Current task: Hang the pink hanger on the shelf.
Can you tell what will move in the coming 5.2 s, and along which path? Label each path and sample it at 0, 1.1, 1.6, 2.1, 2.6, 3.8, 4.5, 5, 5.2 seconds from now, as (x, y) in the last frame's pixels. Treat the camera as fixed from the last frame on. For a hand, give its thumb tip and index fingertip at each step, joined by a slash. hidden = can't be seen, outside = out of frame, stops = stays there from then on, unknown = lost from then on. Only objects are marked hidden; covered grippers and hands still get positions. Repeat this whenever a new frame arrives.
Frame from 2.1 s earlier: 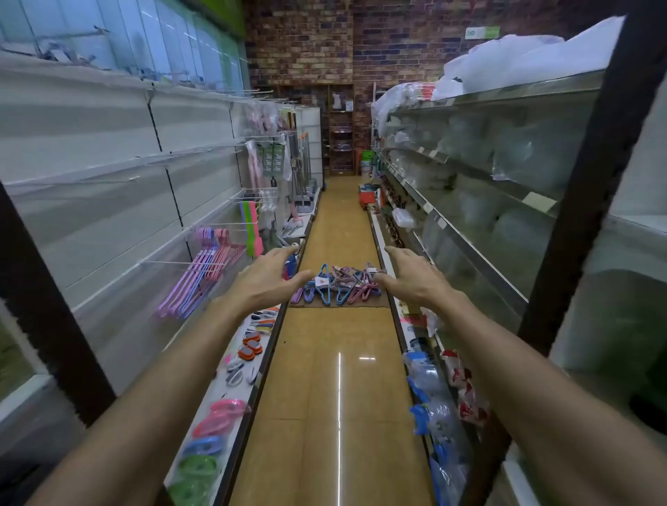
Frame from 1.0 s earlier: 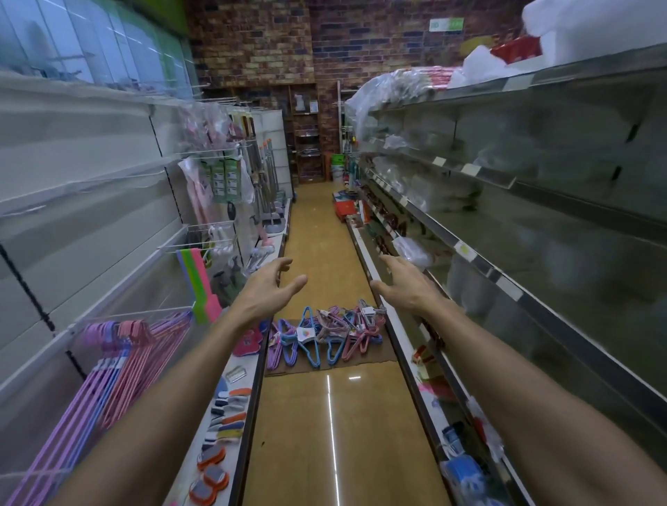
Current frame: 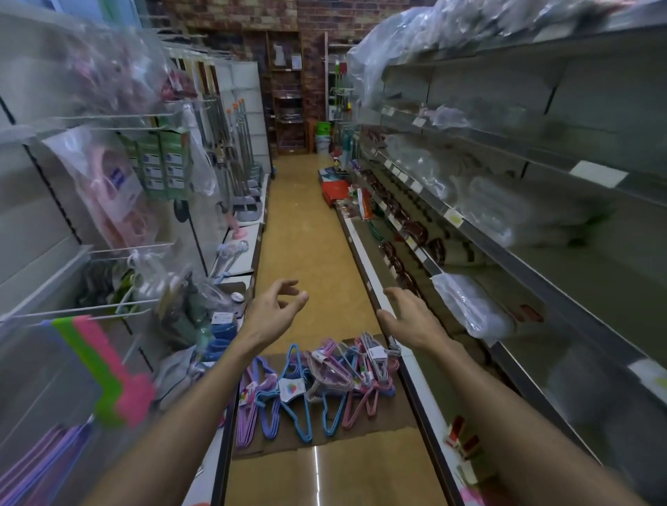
pale pink hanger bundle: (331, 368) (331, 368) (325, 378) (324, 374) (335, 358) (307, 361) (283, 300) (254, 194) (232, 149)
left hand: (306, 290)/(299, 279) (313, 346)/(312, 342) (310, 363)/(309, 360) (309, 374)/(312, 374) (318, 371)/(321, 376) (308, 371)/(301, 357) (280, 305)/(278, 293) (243, 194)/(239, 187) (211, 154)/(208, 139)
right hand: (378, 310)/(386, 288) (331, 352)/(333, 344) (325, 371)/(329, 362) (333, 367)/(327, 362) (338, 358)/(336, 355) (319, 364)/(320, 346) (300, 294)/(293, 289) (273, 186)/(270, 184) (253, 140)/(247, 137)

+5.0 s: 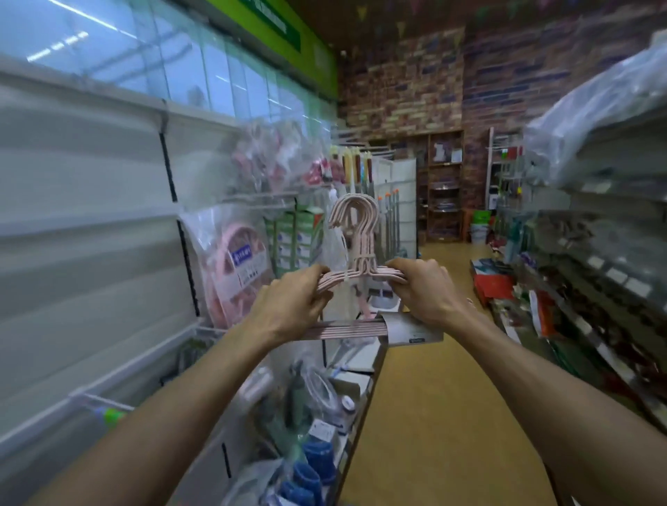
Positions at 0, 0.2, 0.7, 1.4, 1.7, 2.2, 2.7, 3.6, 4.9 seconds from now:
pale pink hanger bundle: (360, 290) (332, 206) (193, 112) outside outside hidden hidden hidden hidden
left hand: (335, 291)/(333, 278) (294, 225)/(299, 205) (128, 135)/(143, 125) outside outside unknown
right hand: (391, 282)/(387, 279) (366, 209)/(358, 205) (249, 129)/(237, 124) outside outside outside unknown

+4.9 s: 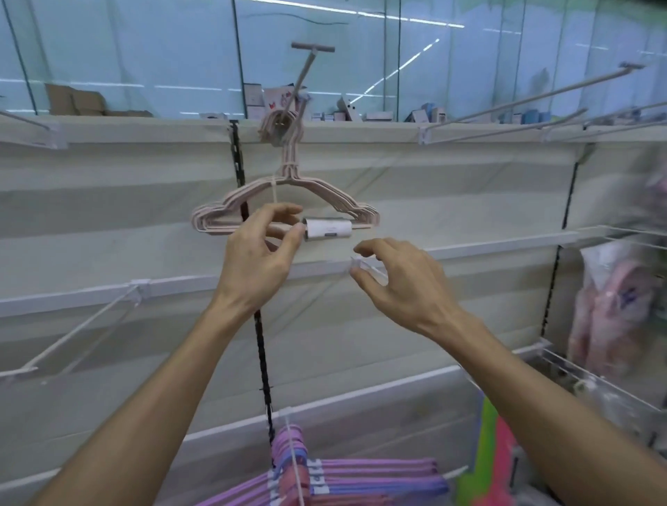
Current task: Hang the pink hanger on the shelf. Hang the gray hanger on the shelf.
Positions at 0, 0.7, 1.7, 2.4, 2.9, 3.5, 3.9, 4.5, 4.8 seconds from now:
left hand: (301, 224)/(301, 209) (640, 312)/(652, 300) outside outside outside outside outside outside outside
right hand: (354, 268)/(358, 252) outside outside outside outside outside outside outside outside

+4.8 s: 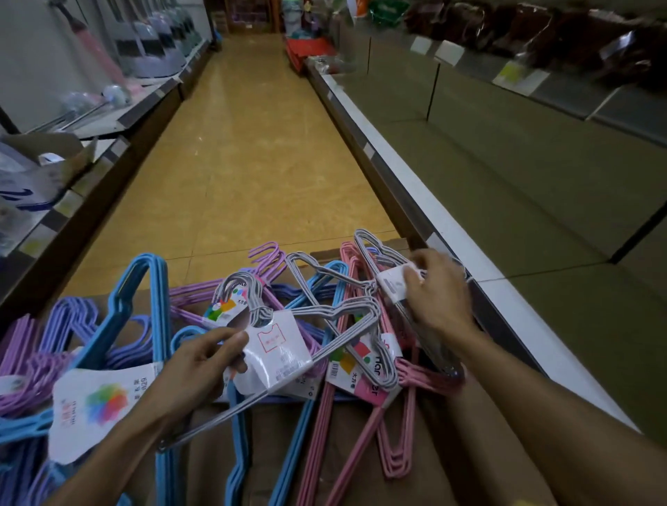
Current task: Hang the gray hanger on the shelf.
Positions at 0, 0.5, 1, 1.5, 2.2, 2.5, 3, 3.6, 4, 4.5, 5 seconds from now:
gray hanger pack with white label: (277, 349) (282, 350) (283, 351) (279, 356) (270, 357) (267, 356) (267, 358) (267, 352) (267, 359) (269, 362) (274, 373)
gray hanger pack with white label: (404, 290) (412, 285) (320, 272) (280, 342) (270, 351) (266, 351) (264, 351) (266, 345) (265, 354) (266, 356) (272, 369)
unlabeled gray hanger bundle: (346, 308) (346, 308) (346, 308) (346, 308) (346, 308) (350, 299) (378, 269) (251, 333) (253, 353) (257, 358) (266, 367)
left hand: (245, 333)/(254, 349) (217, 311)/(252, 338) (205, 310)/(254, 345) (203, 305)/(257, 349) (242, 364)/(253, 348) (237, 367)/(250, 342) (233, 359)/(250, 349) (197, 301)/(244, 353) (230, 341)/(244, 366) (237, 350)/(243, 369) (227, 390)/(246, 361)
right hand: (402, 264)/(406, 255) (437, 291)/(437, 301) (353, 248)/(341, 248) (301, 299)/(299, 304) (363, 251)/(361, 261) (369, 308)/(374, 318) (391, 249)/(390, 261) (266, 282)/(270, 287) (262, 307)/(271, 307) (307, 351)/(299, 330) (310, 350)/(316, 329)

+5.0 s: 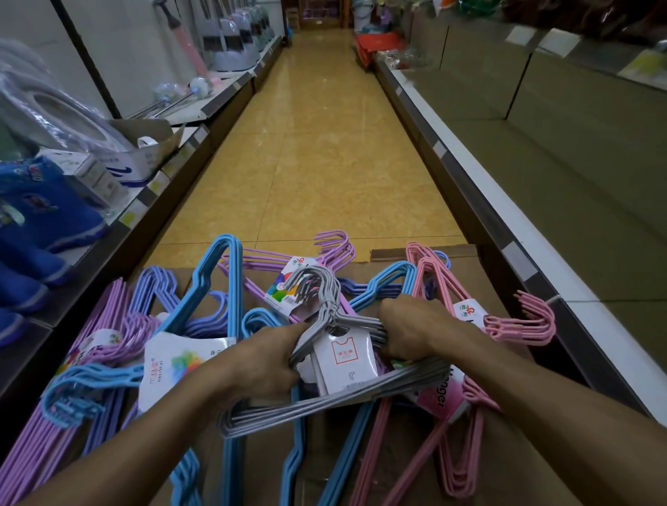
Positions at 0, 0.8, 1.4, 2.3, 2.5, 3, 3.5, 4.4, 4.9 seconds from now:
gray hanger pack with white label: (339, 365) (310, 285) hidden hidden hidden hidden hidden hidden hidden
gray hanger pack with white label: (345, 361) (312, 285) hidden hidden hidden hidden hidden hidden hidden
unlabeled gray hanger bundle: (336, 358) (304, 280) hidden hidden hidden hidden hidden hidden hidden
left hand: (299, 374)/(319, 349) (243, 294)/(286, 189) unknown
right hand: (379, 348)/(386, 328) (382, 255)/(385, 255) unknown

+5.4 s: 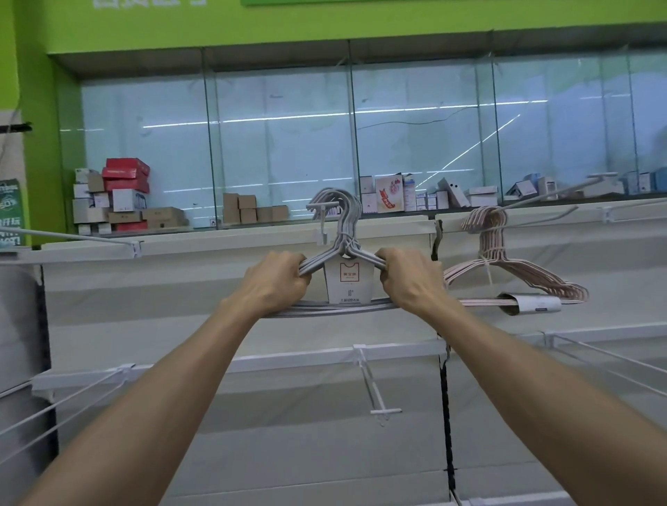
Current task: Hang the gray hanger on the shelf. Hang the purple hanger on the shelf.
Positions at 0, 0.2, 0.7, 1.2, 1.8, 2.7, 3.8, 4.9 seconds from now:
gray hanger pack with white label: (349, 280) (342, 280) (334, 299) (331, 294) (329, 294) (419, 327) hidden hidden
gray hanger pack with white label: (349, 280) (342, 280) (334, 299) (331, 294) (329, 294) (419, 327) hidden hidden
unlabeled gray hanger bundle: (349, 278) (342, 278) (334, 297) (331, 292) (329, 292) (417, 326) hidden hidden
left hand: (306, 270)/(302, 275) (301, 273)/(297, 280) (297, 290)/(308, 277) (297, 287)/(301, 286) (305, 294)/(308, 270) (544, 328)/(540, 318) unknown
right hand: (392, 268)/(380, 266) (385, 265)/(373, 264) (371, 285)/(359, 277) (371, 283)/(356, 279) (360, 290)/(356, 272) (625, 437)/(606, 415) unknown

